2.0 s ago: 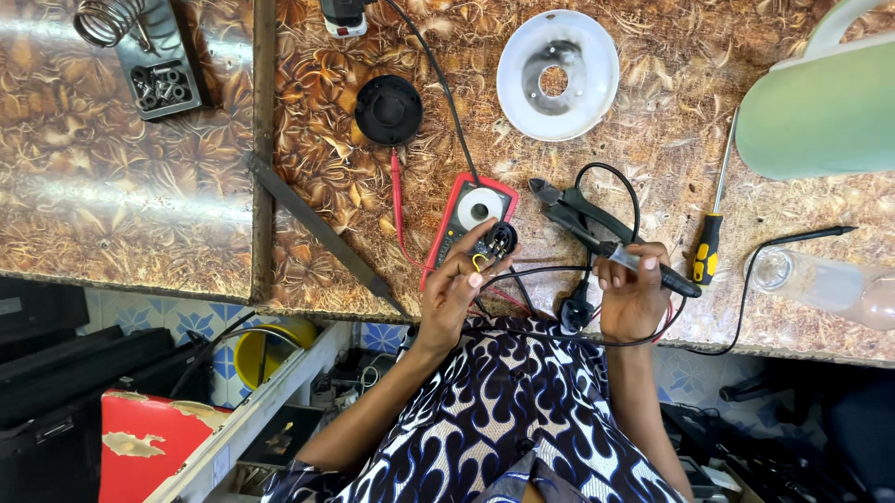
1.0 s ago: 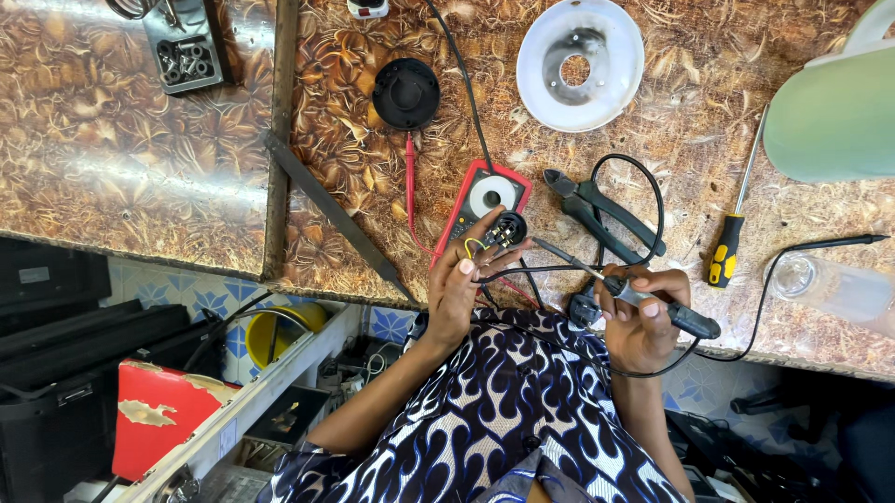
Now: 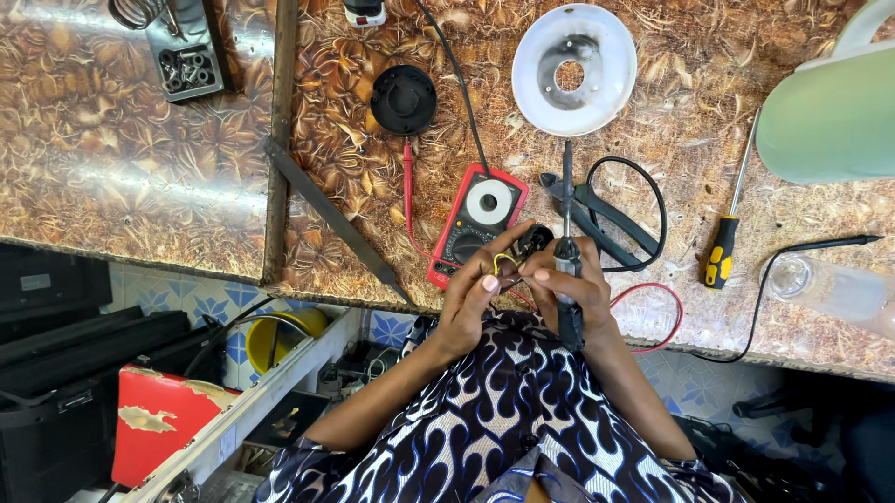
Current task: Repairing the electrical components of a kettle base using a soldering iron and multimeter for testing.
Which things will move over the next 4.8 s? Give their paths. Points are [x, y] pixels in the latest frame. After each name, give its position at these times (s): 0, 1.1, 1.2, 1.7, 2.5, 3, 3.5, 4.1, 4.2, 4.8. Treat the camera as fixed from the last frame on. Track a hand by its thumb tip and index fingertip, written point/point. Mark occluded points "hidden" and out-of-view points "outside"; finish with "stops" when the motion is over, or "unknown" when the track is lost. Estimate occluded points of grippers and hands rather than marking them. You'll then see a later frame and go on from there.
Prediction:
black and grey soldering iron: [568, 254] [608, 263] [609, 270] [603, 272] [601, 272] [615, 285] [573, 344] [562, 341] stops
round black kettle connector with yellow wire: [531, 242] [494, 227] [496, 226] [497, 227] [497, 227] stops
left hand: [497, 280]/[501, 292] [462, 273]/[472, 279] [463, 273]/[473, 279] [467, 272]/[474, 282] [469, 272]/[475, 280] [472, 268]/[480, 277] [465, 263]/[478, 273] [463, 260]/[484, 263] [462, 262]/[480, 266] [461, 263]/[485, 259]
right hand: [531, 271]/[535, 275] [622, 268]/[631, 266] [622, 277]/[633, 275] [613, 276]/[624, 280] [613, 273]/[621, 277] [636, 299]/[643, 296] [574, 363]/[586, 357] [562, 362]/[567, 358] [561, 363]/[568, 359] [560, 363]/[558, 363]

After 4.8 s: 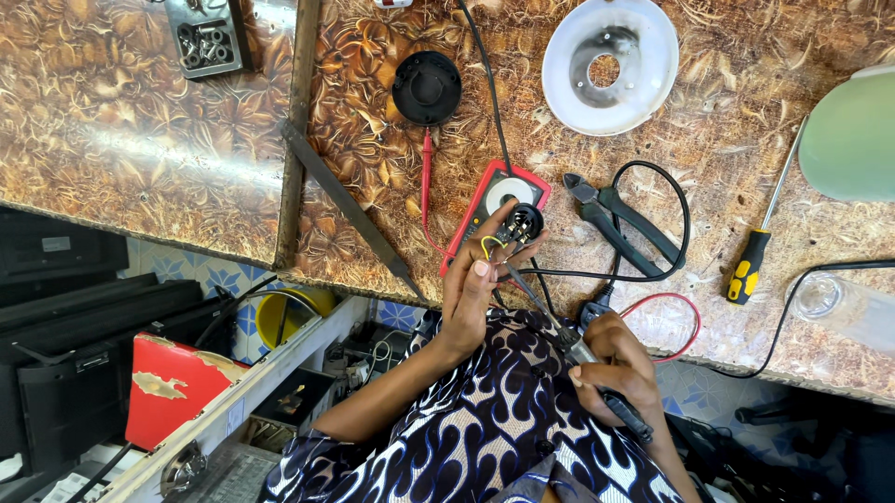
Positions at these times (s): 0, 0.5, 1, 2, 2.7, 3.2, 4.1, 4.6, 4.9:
black and grey soldering iron: [578, 351] [583, 354] [583, 353] [591, 351] [590, 348] [639, 322] [621, 275] stops
left hand: [484, 265]/[509, 262] [485, 264]/[509, 264] [486, 264]/[511, 261] [488, 265]/[513, 266] [492, 264]/[514, 265] [489, 266]/[501, 277] stops
right hand: [578, 373]/[577, 373] [582, 378]/[583, 371] [582, 379]/[580, 370] [587, 373]/[595, 371] [587, 370]/[596, 370] [644, 342]/[657, 337] [632, 280]/[637, 277] stops

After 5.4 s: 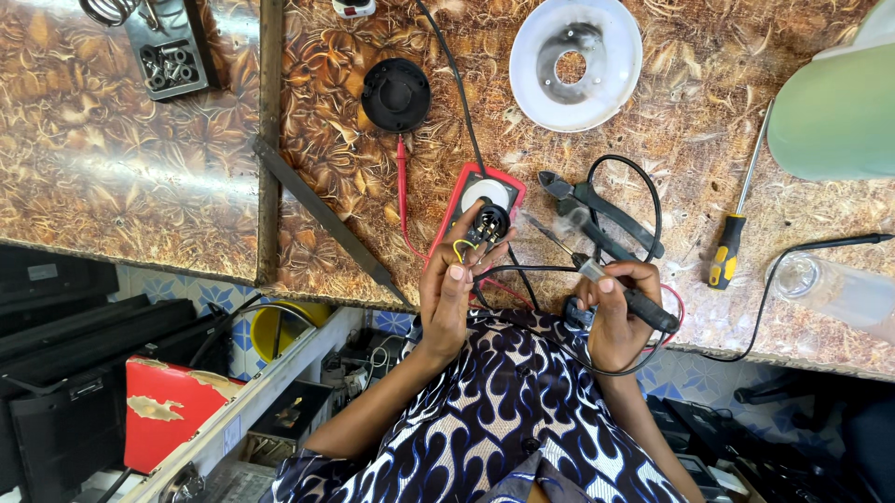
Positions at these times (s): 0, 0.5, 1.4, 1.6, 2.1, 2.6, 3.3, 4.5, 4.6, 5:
black and grey soldering iron: [592, 270] [580, 350] [564, 347] [564, 348] [566, 349] [581, 348] [596, 301] [600, 301] stops
right hand: [606, 278]/[609, 273] [581, 371]/[595, 359] [567, 375]/[569, 370] [569, 378]/[569, 371] [570, 378]/[571, 373] [587, 375]/[596, 366] [628, 301]/[614, 294] [632, 298]/[617, 292] [632, 297]/[617, 292] [638, 303]/[623, 295]

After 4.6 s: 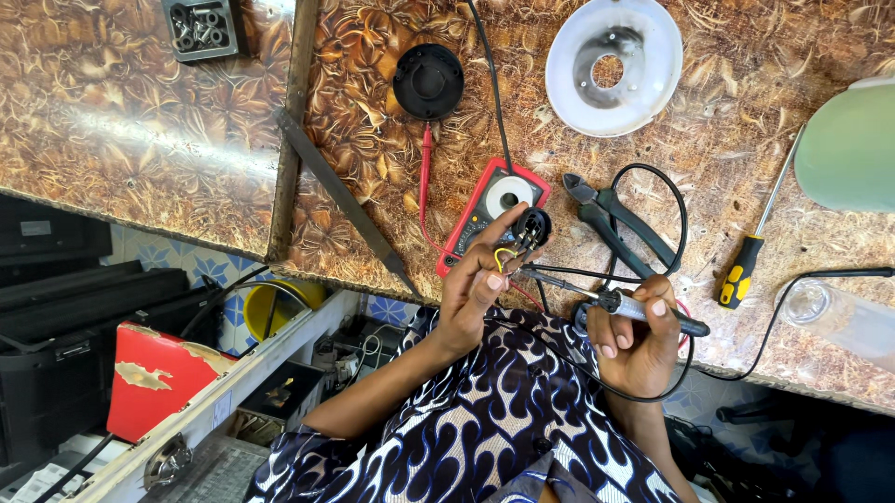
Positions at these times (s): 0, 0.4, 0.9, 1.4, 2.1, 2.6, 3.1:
black and grey soldering iron: [622, 306] [626, 309] [646, 309] [650, 216] [642, 225] [655, 230] [643, 222]
round black kettle connector with yellow wire: [530, 229] [530, 229] [528, 230] [560, 242] [565, 256] [578, 259] [567, 250]
left hand: [497, 277]/[503, 285] [495, 277]/[503, 285] [496, 279]/[501, 285] [517, 284]/[515, 291] [515, 287]/[517, 294] [510, 268]/[521, 284] [504, 247]/[514, 267]
right hand: [657, 305]/[641, 298] [663, 311]/[647, 301] [681, 329]/[681, 294] [546, 280]/[590, 238] [549, 274]/[587, 253] [554, 268]/[598, 249] [543, 252]/[587, 233]

